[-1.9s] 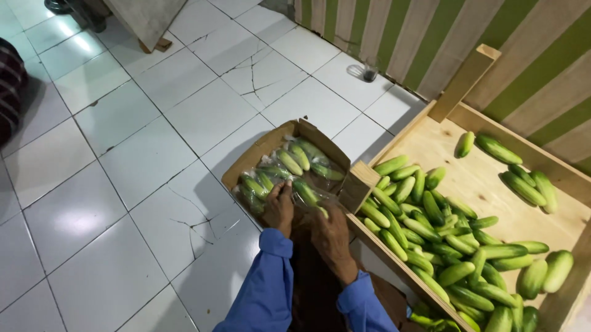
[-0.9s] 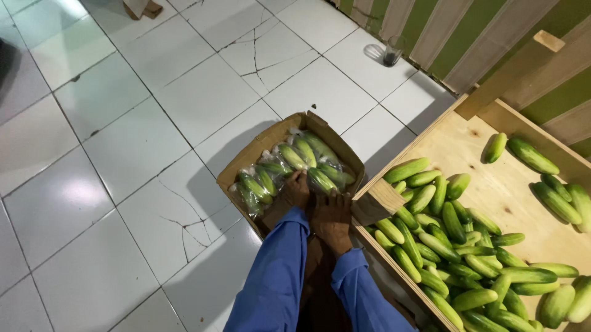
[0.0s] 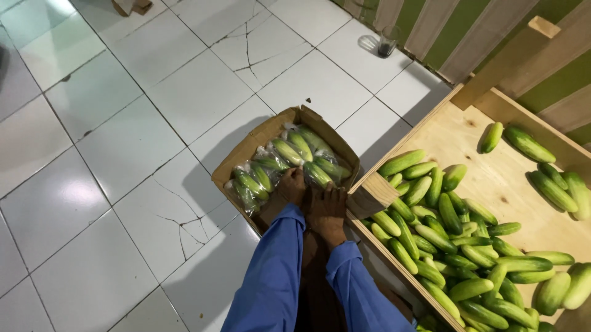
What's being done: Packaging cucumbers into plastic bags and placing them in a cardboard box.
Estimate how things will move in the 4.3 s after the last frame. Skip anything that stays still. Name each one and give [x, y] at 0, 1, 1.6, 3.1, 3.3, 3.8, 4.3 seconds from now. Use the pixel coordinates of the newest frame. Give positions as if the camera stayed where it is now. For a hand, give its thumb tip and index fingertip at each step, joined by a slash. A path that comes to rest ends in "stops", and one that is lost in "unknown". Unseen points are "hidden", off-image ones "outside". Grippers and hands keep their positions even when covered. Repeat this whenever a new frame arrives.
cucumber wrapped in clear plastic: [318, 175] [330, 186] stops
green cucumber: [443, 302] [443, 302] [440, 296] [460, 300] [442, 293] [436, 297] [447, 305]
neon yellow cloth: outside outside outside outside outside [426, 327] outside
left hand: [301, 167]/[299, 170] [324, 210]/[318, 203] [434, 298]/[442, 292] [468, 296]/[461, 289] [445, 281]/[453, 279] [443, 283]/[452, 282] [449, 292]/[454, 295]
right hand: [311, 209]/[318, 190] [333, 247]/[338, 222] [442, 306]/[452, 290] outside outside outside outside

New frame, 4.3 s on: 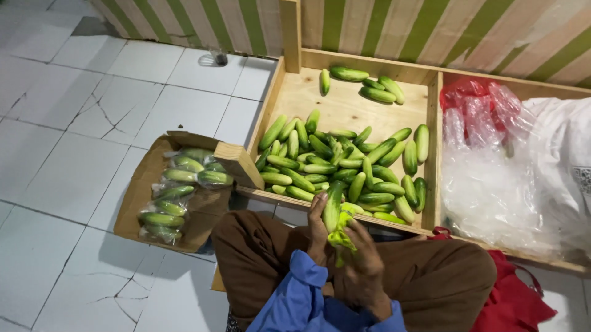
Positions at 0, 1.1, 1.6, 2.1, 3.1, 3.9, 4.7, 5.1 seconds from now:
green cucumber: [332, 207] [341, 214] [348, 214] [360, 227] [357, 213] [372, 203] [439, 203] [446, 207]
neon yellow cloth: [344, 231] [345, 242] [354, 226] [370, 193] [370, 221] [384, 235] [364, 240] [364, 240]
left hand: [324, 196]/[330, 197] [334, 204]/[338, 199] [342, 208]/[343, 200] [353, 212]/[357, 205] [364, 213]/[360, 203] [382, 188]/[377, 187] [459, 189]/[453, 193] [463, 190]/[462, 200]
right hand: [347, 247]/[349, 231] [352, 250]/[348, 243] [368, 234]/[365, 226] [377, 199]/[377, 192] [373, 220]/[368, 229] [401, 216]/[402, 213] [483, 196]/[486, 197] [509, 205]/[515, 201]

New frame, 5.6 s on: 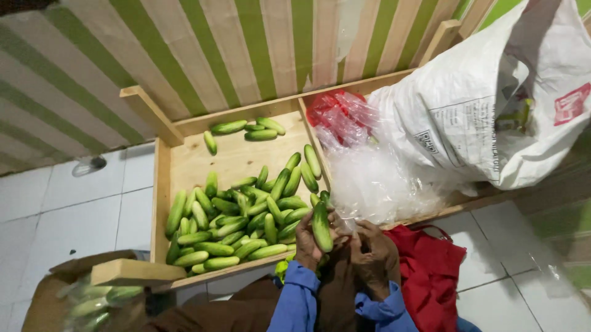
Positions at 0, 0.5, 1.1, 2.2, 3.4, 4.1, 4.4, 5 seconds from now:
green cucumber: [321, 227] [272, 243] [237, 247] [277, 218] [279, 223] [285, 226] [277, 226] [265, 234]
small clear plastic bag: [345, 218] [289, 233] [240, 228] [247, 244] [253, 238] [251, 251] [255, 249] [222, 249]
left hand: [311, 212]/[331, 210] [260, 226]/[279, 219] [227, 236]/[232, 230] [238, 243]/[235, 238] [249, 247]/[247, 244] [239, 241]/[235, 241] [245, 244]/[243, 246] [243, 242]/[245, 236]
right hand: [357, 234]/[358, 229] [299, 279]/[302, 283] [269, 262]/[273, 246] [261, 242]/[272, 223] [264, 242]/[277, 228] [269, 239]/[280, 224] [264, 240]/[276, 225] [259, 249]/[267, 220]

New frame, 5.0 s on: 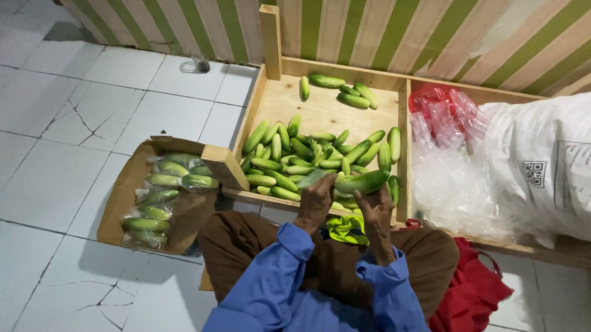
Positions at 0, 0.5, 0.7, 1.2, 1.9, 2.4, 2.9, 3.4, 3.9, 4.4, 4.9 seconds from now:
green cucumber: [362, 183] [354, 191] [351, 194] [351, 194] [341, 196] [349, 199] [351, 198] [352, 194] [356, 196] [356, 192] [351, 193]
small clear plastic bag: [316, 179] [325, 169] [327, 166] [333, 176] [341, 192] [351, 196] [353, 196] [353, 193] [356, 194] [358, 190] [351, 191]
left hand: [335, 182]/[338, 177] [342, 175]/[342, 176] [344, 178]/[344, 178] [346, 181]/[347, 181] [343, 180]/[342, 176] [340, 186]/[344, 179] [343, 187]/[344, 184] [339, 182]/[345, 178] [344, 185]/[341, 170] [346, 181]/[345, 182] [350, 186]/[344, 182]
right hand: [351, 193]/[368, 172] [347, 202]/[353, 181] [344, 205]/[354, 182] [348, 205]/[357, 182] [350, 198]/[349, 198] [365, 194]/[364, 194] [368, 190]/[365, 189] [370, 190]/[372, 184] [369, 190]/[375, 187] [373, 185]/[377, 181] [362, 185]/[364, 182]

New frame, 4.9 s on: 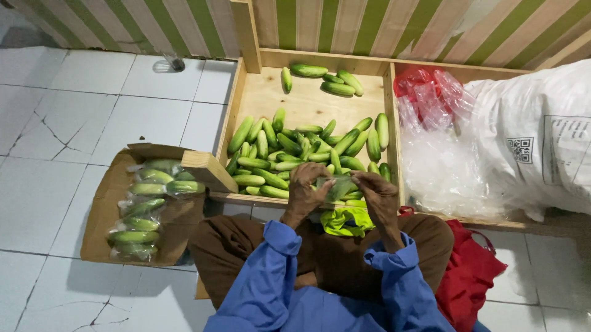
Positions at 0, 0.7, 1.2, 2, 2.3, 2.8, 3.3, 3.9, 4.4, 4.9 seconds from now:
green cucumber: [339, 188] [330, 194] [328, 197] [329, 206] [323, 212] [321, 226] [318, 221] [324, 218] [319, 214] [323, 201]
small clear plastic bag: [339, 186] [330, 191] [329, 195] [330, 203] [323, 211] [321, 226] [318, 220] [324, 215] [319, 213] [316, 185]
left hand: [337, 181]/[331, 178] [338, 184]/[333, 177] [336, 188]/[334, 182] [337, 191]/[336, 182] [338, 195]/[337, 185] [339, 210]/[341, 187] [339, 200]/[339, 199] [337, 193]/[335, 197] [323, 186]/[327, 182] [321, 186]/[335, 192]
right hand: [349, 180]/[351, 177] [340, 187]/[341, 174] [340, 186]/[343, 182] [342, 190]/[344, 184] [343, 202]/[344, 193] [340, 211]/[341, 204] [341, 204]/[338, 195] [336, 203]/[334, 191] [337, 190]/[341, 188] [329, 197]/[331, 193]

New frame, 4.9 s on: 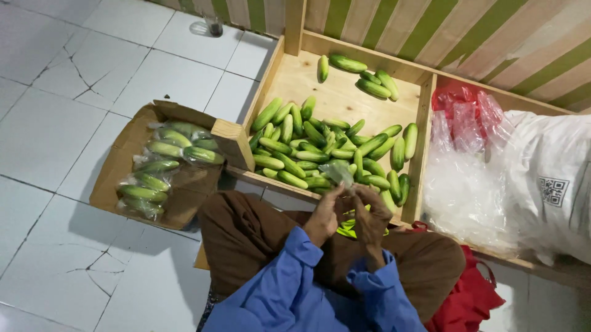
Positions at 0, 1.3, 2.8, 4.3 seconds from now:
green cucumber: [344, 196] [334, 191] [323, 188] [315, 189]
small clear plastic bag: [340, 179] [335, 173] [324, 181] [314, 183]
left hand: [344, 181]/[356, 190] [335, 178]/[337, 171] [325, 176]/[326, 171] [311, 176]/[314, 182]
right hand: [352, 193]/[355, 190] [342, 195]/[340, 193] [328, 174]/[332, 172] [319, 181]/[318, 172]

